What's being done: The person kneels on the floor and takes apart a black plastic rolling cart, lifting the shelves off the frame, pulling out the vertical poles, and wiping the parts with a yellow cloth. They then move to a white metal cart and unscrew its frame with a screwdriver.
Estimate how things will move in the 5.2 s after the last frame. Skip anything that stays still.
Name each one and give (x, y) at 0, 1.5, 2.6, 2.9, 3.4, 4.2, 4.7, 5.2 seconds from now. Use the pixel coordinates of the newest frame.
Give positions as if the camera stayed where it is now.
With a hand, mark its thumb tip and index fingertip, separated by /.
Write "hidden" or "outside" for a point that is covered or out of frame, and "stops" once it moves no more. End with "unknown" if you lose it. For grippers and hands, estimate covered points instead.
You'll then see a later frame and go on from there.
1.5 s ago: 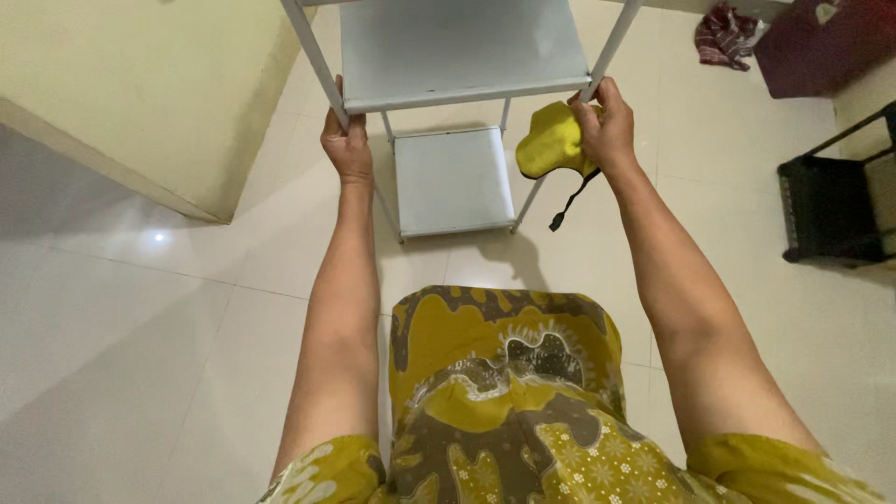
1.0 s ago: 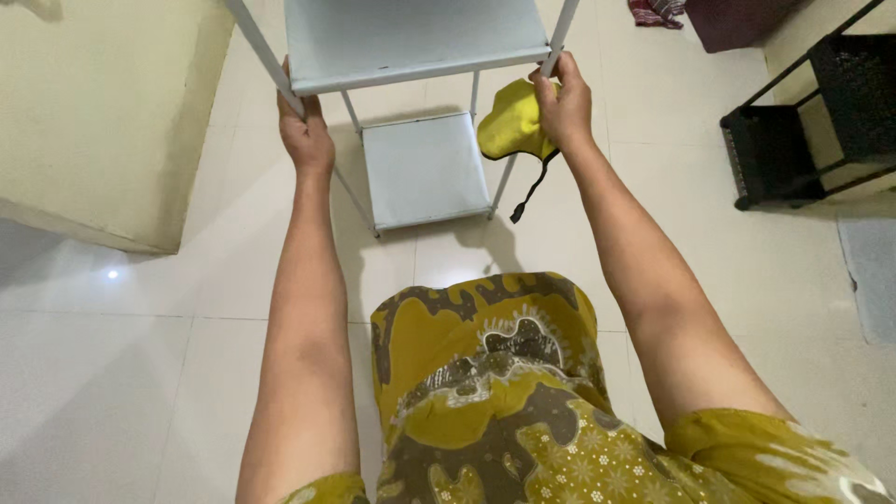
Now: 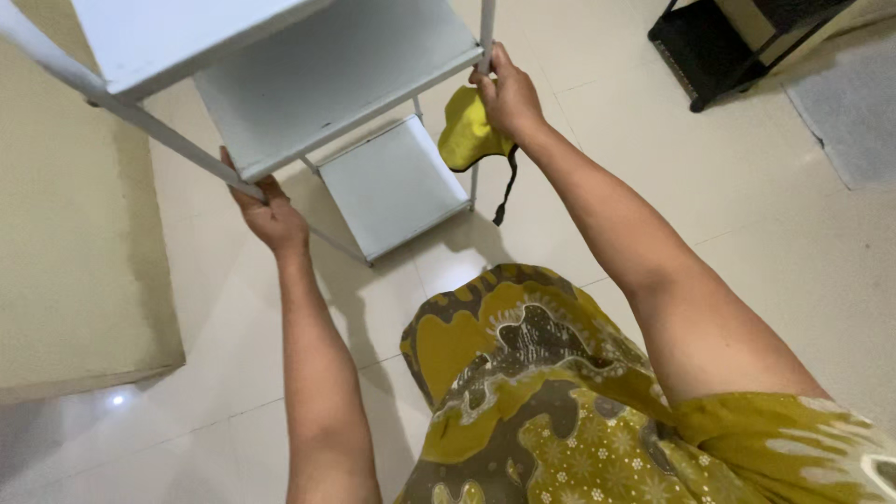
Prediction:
white metal three-shelf cart: (343, 98) (359, 28) (330, 15) (343, 1) (358, 38) (283, 86) (363, 85) outside
yellow cloth with black trim: (469, 130) (475, 92) (452, 92) (451, 97) (407, 137) (522, 250) (512, 280) (524, 274)
left hand: (263, 177)/(226, 156) (278, 135)/(261, 125) (320, 179)/(328, 184) (306, 174)/(308, 183) (290, 220)/(253, 209) (207, 188)/(218, 181) (215, 111)/(220, 110) (230, 99)/(235, 109)
right hand: (483, 76)/(485, 62) (482, 38)/(485, 22) (476, 58)/(480, 48) (468, 60)/(470, 55) (420, 119)/(409, 88) (506, 218)/(498, 214) (485, 258)/(479, 254) (480, 277)/(479, 280)

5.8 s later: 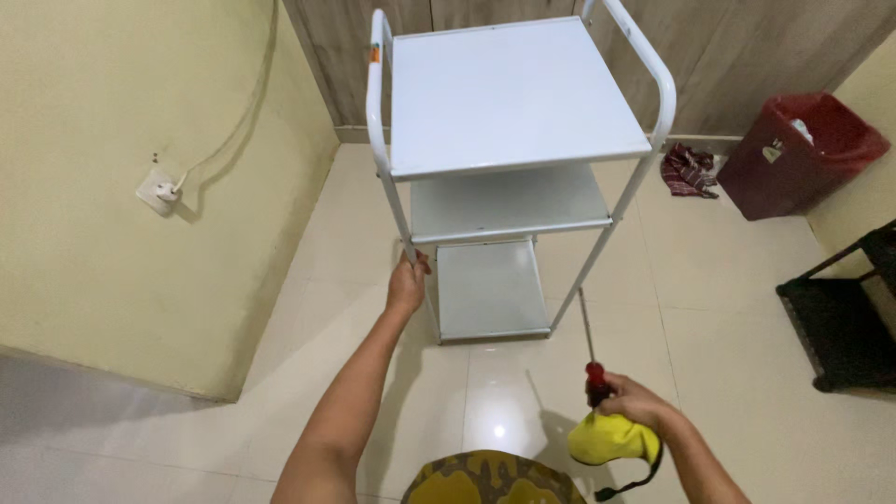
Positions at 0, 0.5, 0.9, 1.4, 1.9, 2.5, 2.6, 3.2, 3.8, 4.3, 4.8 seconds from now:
white metal three-shelf cart: (504, 196) (535, 214) (535, 197) (487, 174) (498, 180) (488, 190) (489, 188) (421, 223) (530, 292) (523, 348) (513, 369)
yellow cloth with black trim: (613, 441) (677, 298) (661, 239) (623, 151) (627, 188) (615, 208) (623, 213) (534, 213) (512, 320) (462, 403) (445, 436)
screwdriver with red and black handle: (594, 364) (640, 207) (678, 136) (628, 34) (704, 99) (659, 131) (662, 128) (500, 127) (396, 262) (341, 396) (336, 437)
left hand: (421, 258)/(421, 257) (446, 257)/(422, 211) (420, 215)/(446, 233) (450, 234)/(472, 237) (475, 243)/(488, 234) (469, 279)/(439, 258) (460, 274)/(435, 257) (378, 299)/(378, 286) (447, 359)/(462, 358) (433, 403)/(456, 403) (458, 422)/(471, 408)
right hand: (596, 410)/(584, 391) (654, 271)/(660, 232) (660, 194)/(686, 164) (619, 97)/(641, 70) (655, 131)/(673, 119) (623, 163)/(626, 154) (623, 165)/(624, 159) (504, 173)/(505, 158) (471, 274)/(466, 261) (418, 370)/(414, 361) (401, 415)/(399, 410)

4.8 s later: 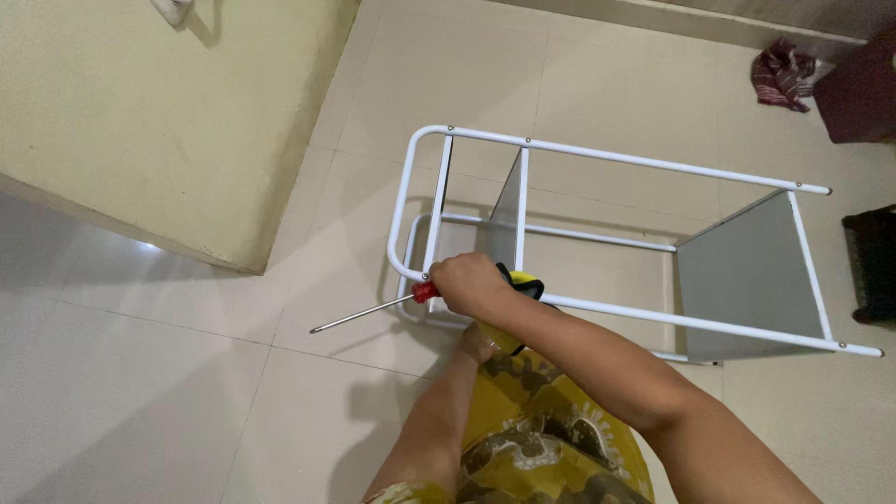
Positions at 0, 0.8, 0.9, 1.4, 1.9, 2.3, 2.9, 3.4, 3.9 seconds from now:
white metal three-shelf cart: (602, 249) (611, 267) (611, 277) (630, 328) (630, 328) (616, 280) (600, 256) (609, 282) (623, 286)
yellow cloth with black trim: (507, 315) (511, 315) (511, 319) (567, 410) (642, 351) (639, 324) (628, 399) (644, 384) (679, 422)
screwdriver with red and black handle: (409, 297) (425, 293) (435, 289) (653, 361) (760, 382) (715, 369) (697, 401) (671, 382) (572, 360)
left hand: (495, 306)/(507, 294) (430, 299)/(439, 296) (437, 303)/(436, 291) (531, 382)/(533, 365) (607, 307)/(622, 278) (441, 261)/(400, 232) (395, 251)/(398, 250) (409, 286)/(412, 286) (432, 308)/(432, 306)
right hand: (450, 289)/(447, 284) (458, 288)/(456, 280) (463, 295)/(463, 281) (599, 367)/(605, 365) (684, 355)/(690, 350) (658, 342)/(666, 336) (665, 418)/(661, 413) (645, 403)/(657, 397) (596, 410)/(600, 362)

